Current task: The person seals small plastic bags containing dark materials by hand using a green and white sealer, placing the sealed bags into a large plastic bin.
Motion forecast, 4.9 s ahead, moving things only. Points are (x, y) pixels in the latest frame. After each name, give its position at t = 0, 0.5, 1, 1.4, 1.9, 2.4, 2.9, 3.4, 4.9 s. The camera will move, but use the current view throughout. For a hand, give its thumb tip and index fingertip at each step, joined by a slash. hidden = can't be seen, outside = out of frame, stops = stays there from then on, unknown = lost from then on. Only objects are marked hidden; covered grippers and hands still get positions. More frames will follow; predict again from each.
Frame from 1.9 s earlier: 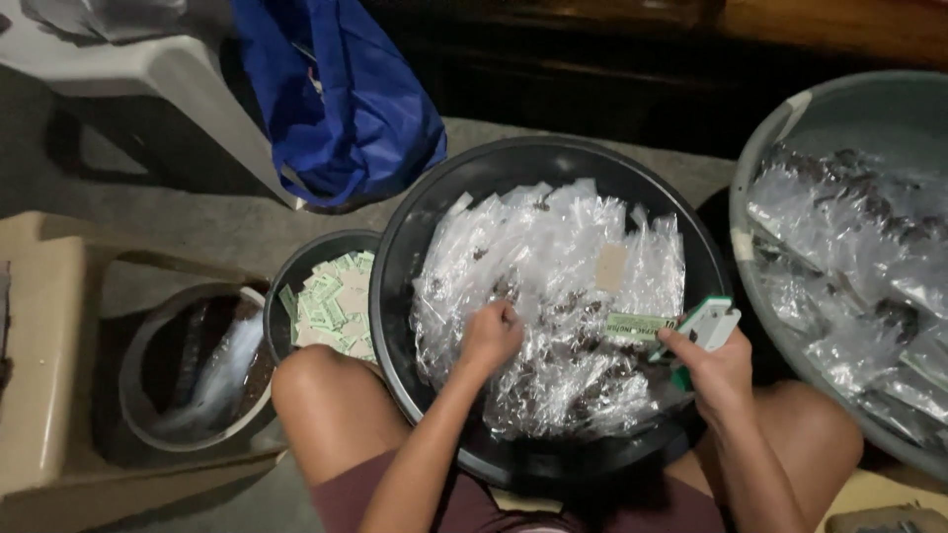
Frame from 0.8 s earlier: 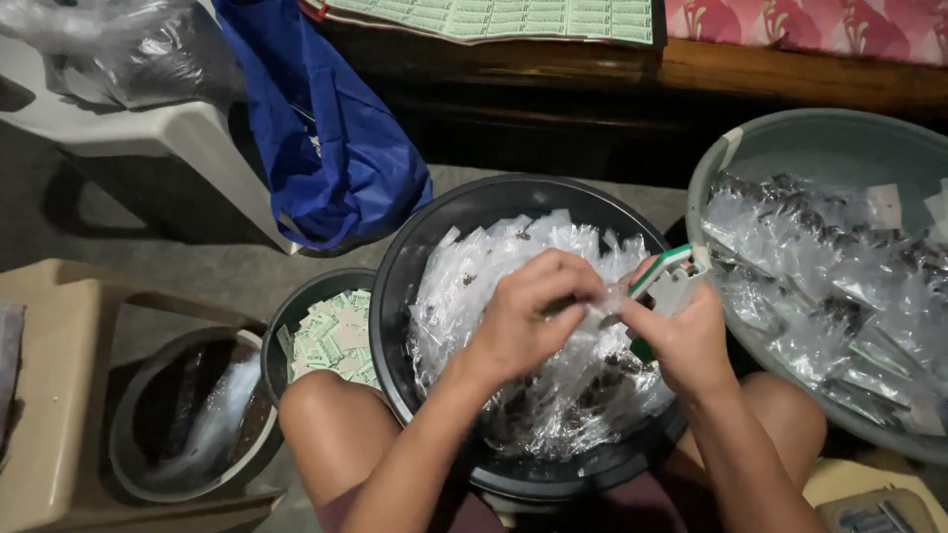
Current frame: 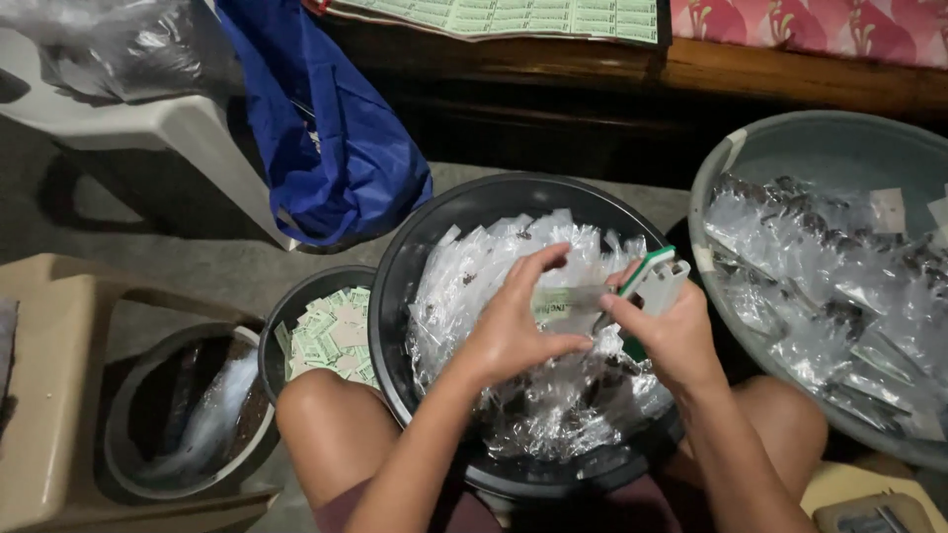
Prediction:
green and white stapler: (650, 287) (648, 299) (663, 283) (626, 284) (696, 284) (691, 305) (623, 285) (669, 276) (645, 314)
bunch of clear sachets with green label: (569, 329) (582, 327) (584, 337) (577, 354) (625, 305) (623, 323) (574, 306) (587, 314) (587, 326)
left hand: (589, 344)/(571, 250) (585, 322)/(595, 309) (583, 333)/(576, 312) (581, 338)/(571, 318) (518, 251)/(520, 250) (526, 284)/(515, 286) (566, 283)/(551, 278) (581, 301)/(593, 285) (466, 355)/(452, 352)
right hand: (599, 303)/(620, 289) (603, 308)/(626, 297) (629, 264)/(636, 277) (611, 267)/(619, 283) (653, 285)/(668, 276) (645, 310)/(660, 303) (584, 290)/(609, 278) (610, 297)/(634, 282) (613, 323)/(637, 325)

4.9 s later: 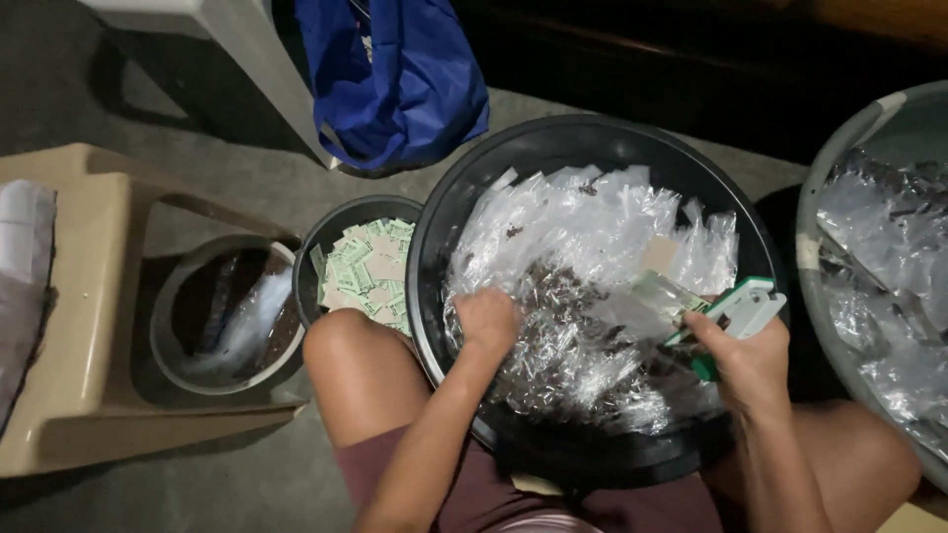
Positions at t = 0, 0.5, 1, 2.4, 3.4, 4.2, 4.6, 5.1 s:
green and white stapler: (735, 314) (744, 321) (761, 282) (748, 242) (798, 256) (711, 301) (714, 314) (723, 321)
bunch of clear sachets with green label: (659, 314) (649, 322) (656, 288) (648, 314) (642, 309) (635, 299) (640, 313) (634, 313)
left hand: (511, 317)/(497, 311) (568, 258)/(552, 252) (675, 345)/(652, 295) (651, 299)/(641, 286) (625, 291)/(606, 271) (607, 319)/(608, 276) (654, 328)/(651, 258) (623, 273)/(578, 178)
right hand: (691, 317)/(722, 324) (682, 326)/(716, 312) (690, 276)/(728, 265) (711, 220)/(724, 251) (721, 252)/(743, 257) (665, 309)/(689, 301) (661, 314)/(686, 303) (670, 330)/(691, 319)

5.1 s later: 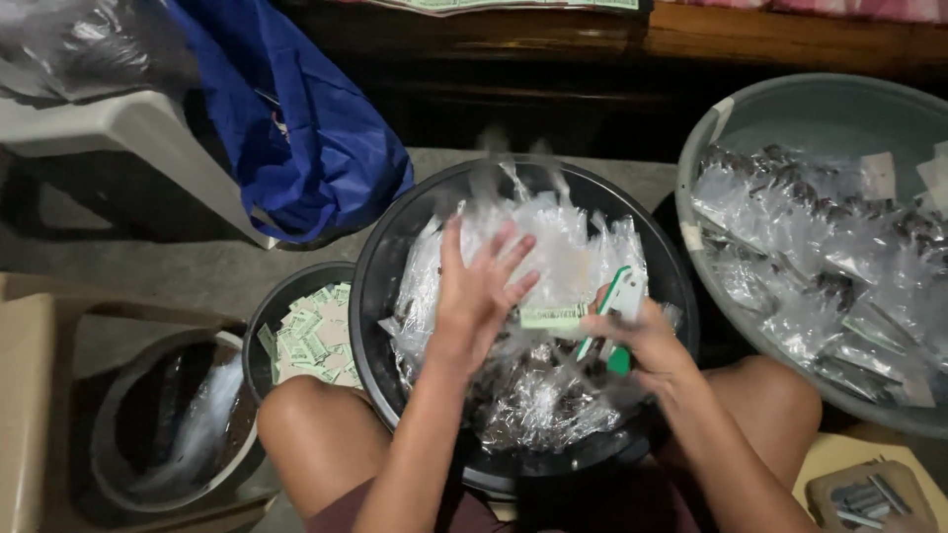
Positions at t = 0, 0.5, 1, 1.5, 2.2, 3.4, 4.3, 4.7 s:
green and white stapler: (619, 308) (644, 296) (654, 285) (665, 292) (907, 78) (619, 295) (659, 317) (644, 321)
bunch of clear sachets with green label: (548, 318) (575, 326) (604, 327) (591, 320) (821, 92) hidden hidden hidden
bunch of clear sachets with green label: hidden hidden hidden hidden hidden (580, 333) (593, 312) (568, 307)
left hand: (513, 283)/(462, 213) (574, 333)/(582, 311) (561, 368)/(587, 384) (616, 358)/(603, 320) (503, 373)/(507, 353) (564, 327)/(565, 320) (500, 271)/(476, 265) (540, 248)/(521, 244)
right hand: (580, 326)/(595, 312) (603, 322)/(617, 299) (621, 312)/(636, 297) (629, 318)/(639, 300) (887, 89)/(909, 77) (589, 315)/(599, 299) (621, 326)/(638, 311) (590, 317)/(617, 313)

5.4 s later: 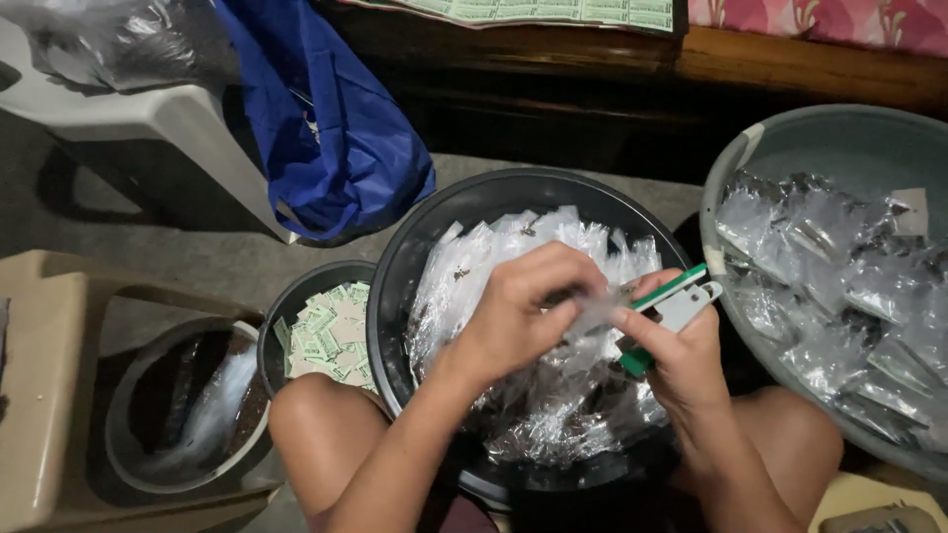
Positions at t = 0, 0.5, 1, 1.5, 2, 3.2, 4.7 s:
green and white stapler: (670, 308) (689, 271) (634, 268) (642, 315) (685, 318) (667, 268) (631, 310)
bunch of clear sachets with green label: (595, 323) (571, 302) (595, 353) (576, 340) (619, 335) (590, 304) (568, 335)
left hand: (598, 298)/(611, 287) (577, 309)/(567, 277) (596, 344)/(589, 328) (528, 307)/(524, 289) (482, 295)/(478, 299) (585, 279)/(593, 267) (505, 306)/(501, 299)
right hand: (610, 312)/(638, 297) (690, 264)/(688, 244) (615, 260)/(617, 275) (602, 332)/(617, 317) (646, 325)/(659, 318) (615, 287)/(634, 268) (590, 330)/(616, 310)

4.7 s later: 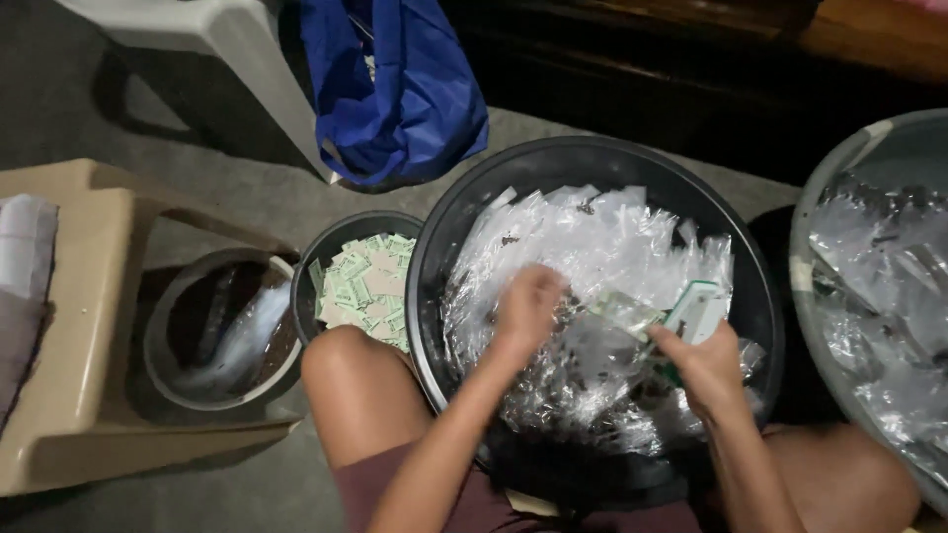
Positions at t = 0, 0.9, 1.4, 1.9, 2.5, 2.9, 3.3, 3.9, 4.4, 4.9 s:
green and white stapler: (696, 317) (720, 322) (731, 291) (787, 318) (821, 304) (719, 246) (701, 257) (768, 316) (736, 327) (694, 330)
bunch of clear sachets with green label: (619, 332) (635, 332) (660, 315) (682, 348) (635, 332) (644, 346) (647, 354) (659, 348) (643, 319) (637, 312)
left hand: (559, 292)/(554, 283) (553, 243)/(546, 238) (649, 303)/(649, 295) (688, 328)/(729, 342) (651, 329)/(649, 309) (661, 330)/(655, 310) (658, 341)/(652, 323) (637, 332)/(642, 316) (638, 301)/(606, 274) (651, 360)/(596, 249)
right hand: (646, 331)/(677, 313) (670, 335)/(698, 319) (660, 292)/(697, 281) (688, 321)/(735, 299) (759, 269)/(767, 274) (689, 231)/(691, 267) (672, 245)/(675, 279) (738, 283)/(741, 290) (673, 329)/(700, 316) (650, 329)/(680, 312)

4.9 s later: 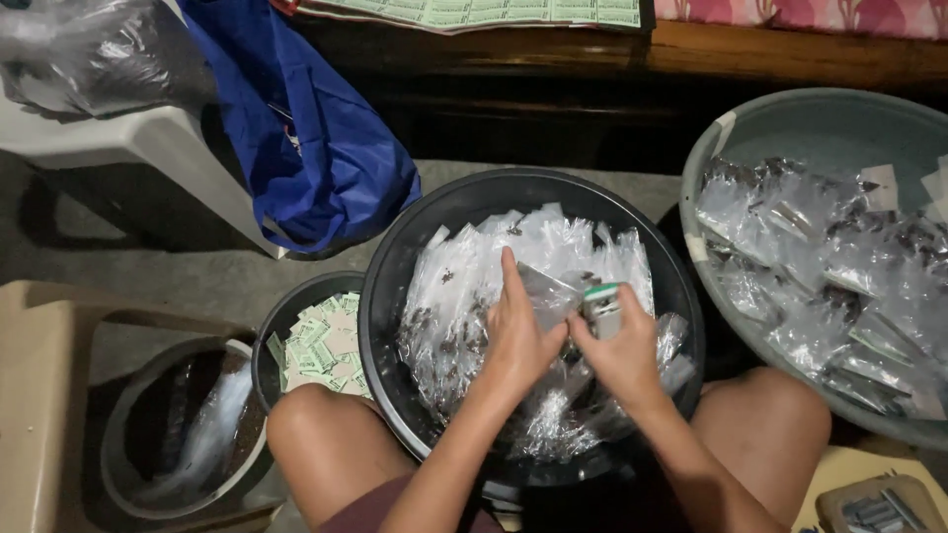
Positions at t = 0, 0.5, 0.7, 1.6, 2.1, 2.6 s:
green and white stapler: (601, 309) (618, 295) (616, 305) (612, 306) (721, 236) (864, 154)
bunch of clear sachets with green label: (551, 305) (559, 300) (554, 311) (583, 338) (645, 309) (815, 175)
left hand: (571, 344)/(503, 259) (524, 305)/(534, 279) (517, 280)/(491, 211) (599, 352)/(594, 338) (572, 391)/(580, 369) (501, 390)/(504, 381)
right hand: (568, 318)/(586, 297) (594, 317)/(605, 301) (582, 328)/(602, 318) (619, 342)/(613, 299) (701, 261)/(717, 232) (877, 186)/(875, 176)

